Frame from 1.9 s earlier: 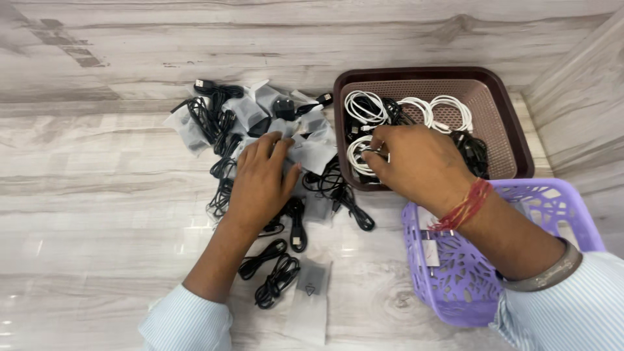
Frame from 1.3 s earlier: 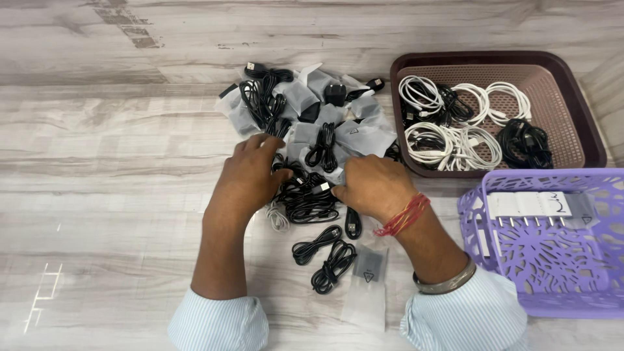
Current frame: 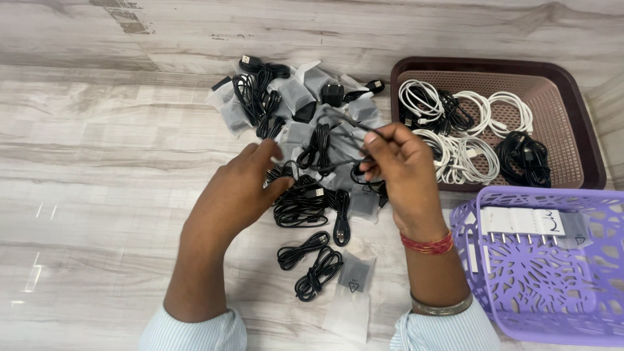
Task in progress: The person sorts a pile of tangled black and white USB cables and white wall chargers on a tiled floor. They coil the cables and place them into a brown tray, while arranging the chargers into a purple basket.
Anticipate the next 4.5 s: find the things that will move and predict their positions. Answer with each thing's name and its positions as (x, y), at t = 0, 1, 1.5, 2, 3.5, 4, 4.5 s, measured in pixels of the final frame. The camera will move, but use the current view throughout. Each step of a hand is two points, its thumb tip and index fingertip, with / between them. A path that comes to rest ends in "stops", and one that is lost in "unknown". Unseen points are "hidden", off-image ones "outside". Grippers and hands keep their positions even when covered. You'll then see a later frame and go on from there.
coiled white USB cable: hidden (367, 131) (409, 142) (408, 143) (449, 140) (501, 148) (344, 173)
long loose black USB cable: (346, 132) (304, 135) (308, 142) (300, 143) (304, 142) (346, 208) (222, 134)
left hand: (293, 184)/(278, 160) (346, 173)/(355, 144) (317, 178)/(315, 148) (294, 141)/(285, 146) (277, 115)/(309, 135) (358, 236)/(339, 229) (250, 113)/(260, 154)
right hand: (369, 138)/(367, 144) (370, 137)/(370, 129) (425, 123)/(411, 115) (423, 125)/(412, 116) (433, 122)/(437, 125) (475, 121)/(474, 138) (316, 181)/(335, 178)

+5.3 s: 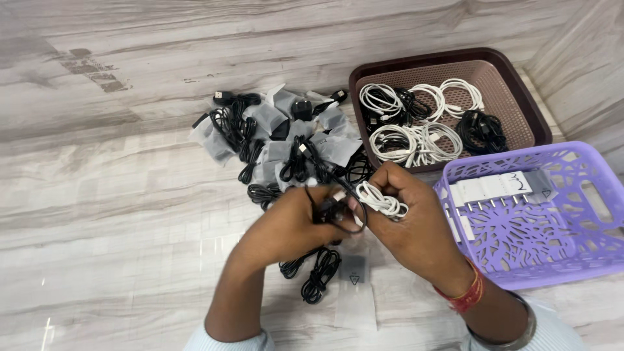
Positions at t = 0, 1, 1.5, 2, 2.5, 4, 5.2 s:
coiled white USB cable: (380, 200) (482, 140) (446, 152) stops
long loose black USB cable: (336, 207) (444, 128) (412, 111) (313, 165) (257, 141) (294, 162) (202, 175)
left hand: (348, 232)/(354, 213) (451, 138)/(446, 122) (443, 122)/(434, 125) (294, 129)/(349, 151) (275, 129)/(272, 135) (311, 141)/(327, 149) (124, 150)/(165, 150)
right hand: (355, 205)/(370, 204) (484, 137)/(496, 133) (461, 147)/(482, 133) (293, 101)/(301, 141) (326, 141)/(335, 139) (312, 160)/(301, 151) (383, 118)/(388, 153)

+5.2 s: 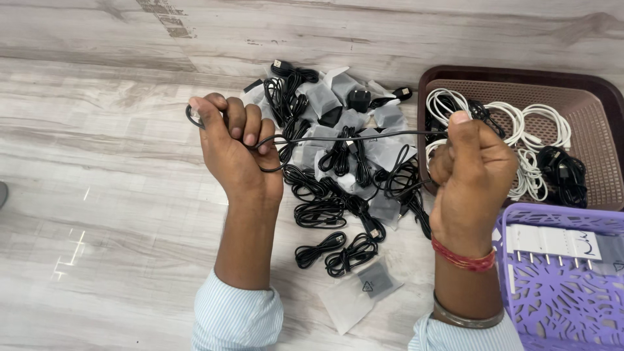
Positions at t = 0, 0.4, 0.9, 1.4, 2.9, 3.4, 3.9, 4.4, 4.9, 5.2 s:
long loose black USB cable: (255, 141) (334, 146) (361, 148) (333, 154) (335, 167) (285, 134) (326, 138) (354, 148) (274, 127) (264, 126)
left hand: (189, 103)/(224, 111) (301, 103)/(345, 105) (368, 151)/(362, 167) (294, 108)/(329, 125) (332, 149)/(330, 176) (226, 81)/(251, 91) (300, 111)/(317, 137) (355, 151)/(337, 152) (232, 83)/(262, 115) (292, 100)/(278, 117)
right hand: (453, 120)/(449, 158) (357, 161)/(370, 142) (470, 132)/(465, 160) (409, 147)/(400, 160) (396, 133)/(417, 113) (335, 193)/(338, 190) (359, 178)/(364, 169) (373, 151)/(362, 147) (356, 158)/(343, 162) (350, 181)/(347, 174)

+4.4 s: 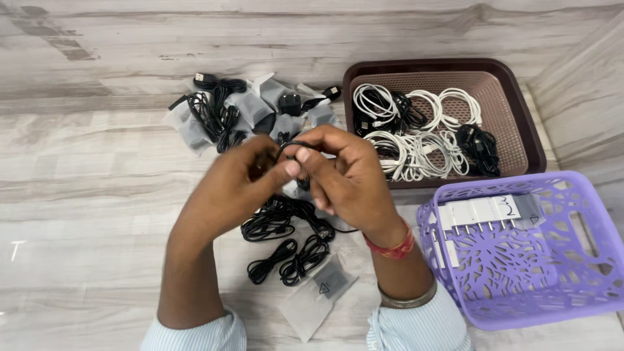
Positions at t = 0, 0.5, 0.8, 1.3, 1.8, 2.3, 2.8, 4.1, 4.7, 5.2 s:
long loose black USB cable: (283, 156) (189, 144) (177, 145) (287, 174) (296, 172) (198, 136) (229, 158) (259, 162) (334, 178) (355, 179)
left hand: (284, 158)/(268, 162) (131, 100)/(177, 132) (204, 114)/(195, 132) (269, 141)/(285, 196) (292, 155)/(293, 197) (188, 110)/(214, 119) (209, 133)/(238, 167) (225, 105)/(260, 141) (325, 154)/(334, 192) (346, 171)/(355, 209)
right hand: (301, 157)/(291, 153) (285, 166)/(274, 171) (284, 190)/(280, 182) (295, 162)/(288, 154) (295, 161)/(299, 142) (276, 191)/(285, 199) (295, 174)/(300, 164) (283, 163)/(286, 162) (366, 172)/(368, 169) (354, 168)/(368, 170)

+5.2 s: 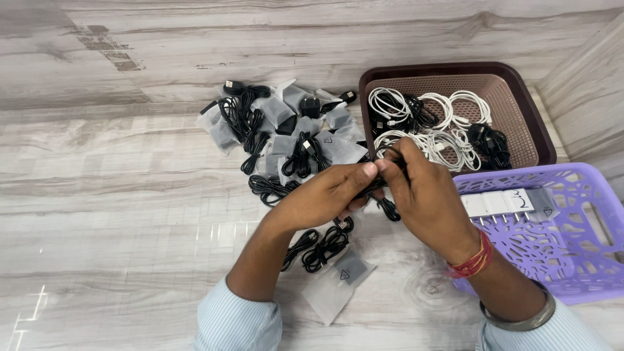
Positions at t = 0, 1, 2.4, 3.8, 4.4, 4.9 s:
long loose black USB cable: (380, 173) (374, 176) (445, 101) (434, 104) (426, 110) (436, 114)
left hand: (374, 164)/(380, 201) (357, 164)/(360, 194) (417, 118)/(433, 88) (425, 118)/(414, 89) (424, 120)/(417, 88) (440, 129)/(435, 93)
right hand: (379, 163)/(392, 166) (375, 158)/(370, 163) (445, 101)/(446, 104) (439, 103)/(442, 80) (437, 136)/(429, 92) (441, 129)/(439, 102)

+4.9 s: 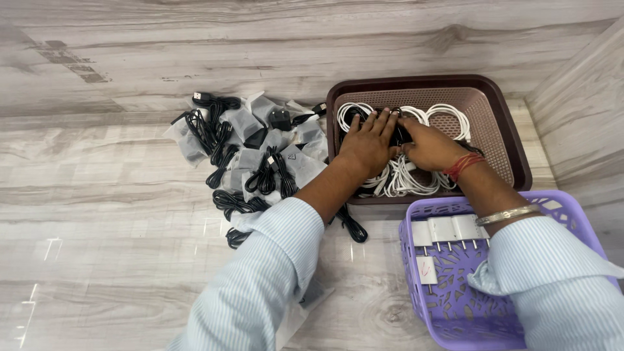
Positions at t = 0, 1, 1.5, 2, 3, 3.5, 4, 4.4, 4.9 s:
long loose black USB cable: (398, 132) (378, 130) stops
bundled black USB cable: (261, 174) (261, 174) (261, 172) (261, 170) (301, 158) (295, 169) (311, 166) (308, 180) (297, 208)
charger in translucent bag: (301, 165) (301, 165) (299, 168) hidden hidden (273, 168) stops
left hand: (401, 147)/(395, 111) (372, 156)/(364, 124) (273, 179)/(253, 146) (242, 190)/(243, 184) (285, 195)/(282, 154) (287, 214)/(280, 168) (257, 191)/(253, 185) (282, 227)/(282, 211) (257, 197)/(252, 172)
right hand: (404, 146)/(402, 118) (387, 144)/(378, 112) (301, 169)/(300, 151) (253, 189)/(263, 171) (297, 168)/(305, 137) (285, 168)/(304, 140) (308, 161)/(310, 145) (299, 155)/(298, 146) (292, 164)/(287, 163)

